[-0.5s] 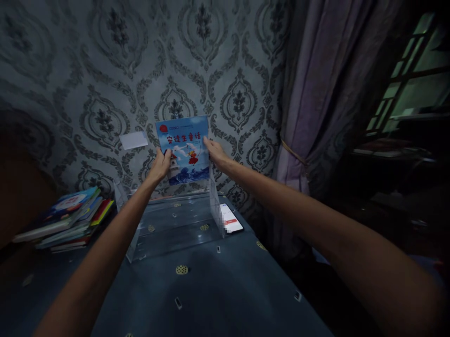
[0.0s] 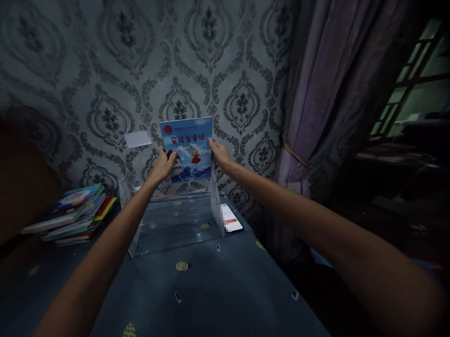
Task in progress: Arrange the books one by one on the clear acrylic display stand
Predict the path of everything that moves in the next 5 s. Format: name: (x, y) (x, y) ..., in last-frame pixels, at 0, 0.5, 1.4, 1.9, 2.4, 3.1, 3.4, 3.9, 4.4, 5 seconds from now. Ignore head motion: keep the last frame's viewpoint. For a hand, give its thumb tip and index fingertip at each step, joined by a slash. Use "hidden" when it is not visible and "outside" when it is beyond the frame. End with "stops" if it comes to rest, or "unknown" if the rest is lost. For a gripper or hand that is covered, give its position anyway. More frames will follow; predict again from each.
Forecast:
dark blue picture book with red carp cover: (75, 198) (75, 198) (74, 200) (68, 206) outside (183, 304) (183, 297) (183, 287) (189, 295) (191, 298)
left hand: (175, 152)/(169, 150) (161, 172)/(155, 162) (85, 214)/(71, 211) (70, 217)/(67, 220) outside outside outside/(217, 332) outside/(219, 328) outside/(217, 334) (214, 328)/outside
right hand: (208, 137)/(203, 146) (217, 145)/(208, 147) (187, 271)/(183, 276) (186, 273)/(183, 277) (187, 275)/(184, 275) (206, 256)/(200, 254) (207, 255)/(197, 251) (204, 259)/(196, 257) (226, 310)/(212, 315) outside/(214, 332)

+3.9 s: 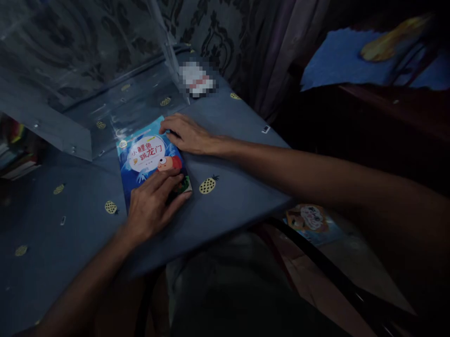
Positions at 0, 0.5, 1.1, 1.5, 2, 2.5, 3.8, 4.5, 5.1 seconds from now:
dark blue picture book with red carp cover: (151, 165) (153, 169) (151, 169) (150, 169) (150, 168) (151, 165) (151, 171) (145, 176) (145, 197)
left hand: (189, 192)/(185, 178) (178, 185)/(184, 182) (173, 179)/(171, 192) (176, 184)/(177, 191) (181, 189)/(180, 192) (182, 190)/(182, 195) (188, 198)/(187, 194) (172, 205)/(185, 194) (165, 215)/(158, 196)
right hand: (168, 135)/(158, 137) (191, 164)/(177, 172) (180, 186)/(181, 181) (179, 191)/(183, 184) (179, 188)/(184, 185) (178, 188)/(188, 188) (191, 195)/(190, 195) (196, 225)/(183, 218) (163, 261)/(164, 263)

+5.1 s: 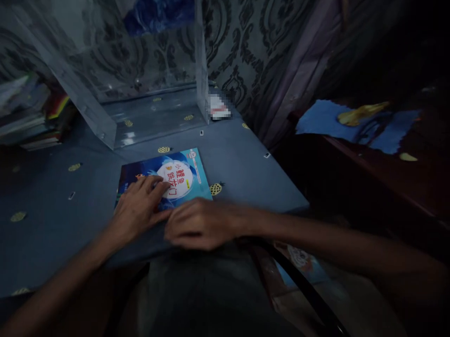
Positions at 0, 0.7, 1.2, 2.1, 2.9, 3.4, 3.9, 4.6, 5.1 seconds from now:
dark blue picture book with red carp cover: (163, 184) (160, 189) (162, 190) (161, 189) (159, 201) (152, 130) (180, 203) (148, 198) (152, 194)
left hand: (174, 205)/(171, 188) (193, 202)/(191, 193) (193, 200)/(190, 195) (191, 207)/(190, 192) (137, 183)/(125, 187) (101, 131)/(95, 137) (132, 210)/(144, 212) (167, 168)/(178, 160) (164, 163)/(177, 157)
right hand: (172, 239)/(170, 244) (214, 198)/(200, 192) (210, 201)/(199, 191) (208, 206)/(200, 201) (200, 188)/(198, 177) (199, 151)/(200, 149) (221, 184)/(207, 187) (144, 252)/(160, 253) (176, 188)/(178, 193)

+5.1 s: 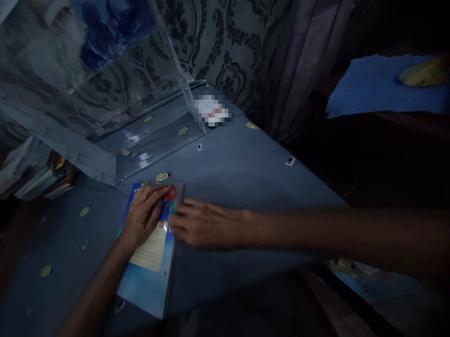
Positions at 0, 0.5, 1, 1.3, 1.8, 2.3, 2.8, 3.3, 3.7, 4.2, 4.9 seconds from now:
dark blue picture book with red carp cover: (150, 245) (150, 244) (149, 245) (149, 245) (150, 244) (150, 243) (149, 243) (141, 240) (140, 240) stops
left hand: (160, 200)/(173, 189) (158, 202)/(170, 195) (162, 206)/(181, 190) (165, 206)/(183, 190) (164, 206)/(181, 194) (165, 213)/(182, 200) (165, 212)/(181, 200) (160, 211)/(175, 197) (161, 200)/(167, 186) (165, 201)/(178, 189) (165, 203)/(182, 195)
right hand: (177, 230)/(181, 233) (186, 191)/(184, 192) (190, 189)/(186, 193) (194, 188)/(178, 192) (196, 189)/(177, 195) (193, 193)/(176, 197) (195, 194)/(175, 199) (191, 199)/(175, 206) (190, 199)/(174, 206) (191, 193)/(175, 199) (196, 185)/(163, 176)

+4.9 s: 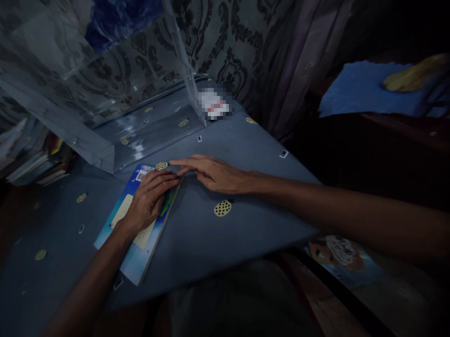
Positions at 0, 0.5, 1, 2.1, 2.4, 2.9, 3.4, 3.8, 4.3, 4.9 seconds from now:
dark blue picture book with red carp cover: (139, 222) (140, 219) (140, 218) (138, 212) (143, 206) (142, 208) (141, 210) (139, 212) (138, 210) (143, 210)
left hand: (166, 189)/(183, 182) (168, 189)/(184, 183) (169, 192)/(184, 187) (173, 268)/(165, 217) (189, 253)/(175, 204) (186, 258)/(174, 207) (178, 271)/(172, 220) (164, 271)/(171, 245) (162, 274)/(170, 254) (167, 200)/(175, 188)
right hand: (197, 173)/(165, 162) (197, 174)/(168, 169) (195, 180)/(168, 177) (187, 172)/(169, 174) (185, 169)/(168, 170) (189, 203)/(171, 206) (182, 247)/(172, 244) (183, 254)/(171, 252) stops

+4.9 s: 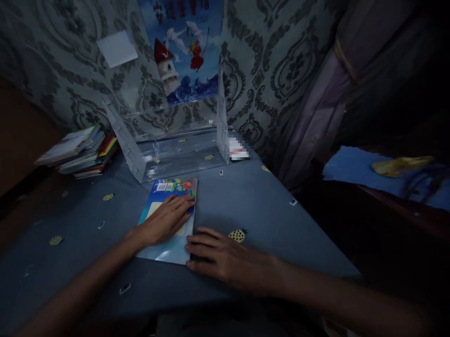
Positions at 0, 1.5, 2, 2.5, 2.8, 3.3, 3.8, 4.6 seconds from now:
dark blue picture book with red carp cover: (169, 219) (180, 235) (143, 245) (153, 184) (153, 182) (161, 190) (169, 168) (173, 129)
left hand: (189, 216)/(197, 207) (199, 217)/(209, 213) (198, 212)/(199, 216) (124, 162)/(148, 164) (137, 189)/(144, 184) (138, 190)/(149, 189) (152, 175)/(153, 172) (160, 136)/(157, 128)

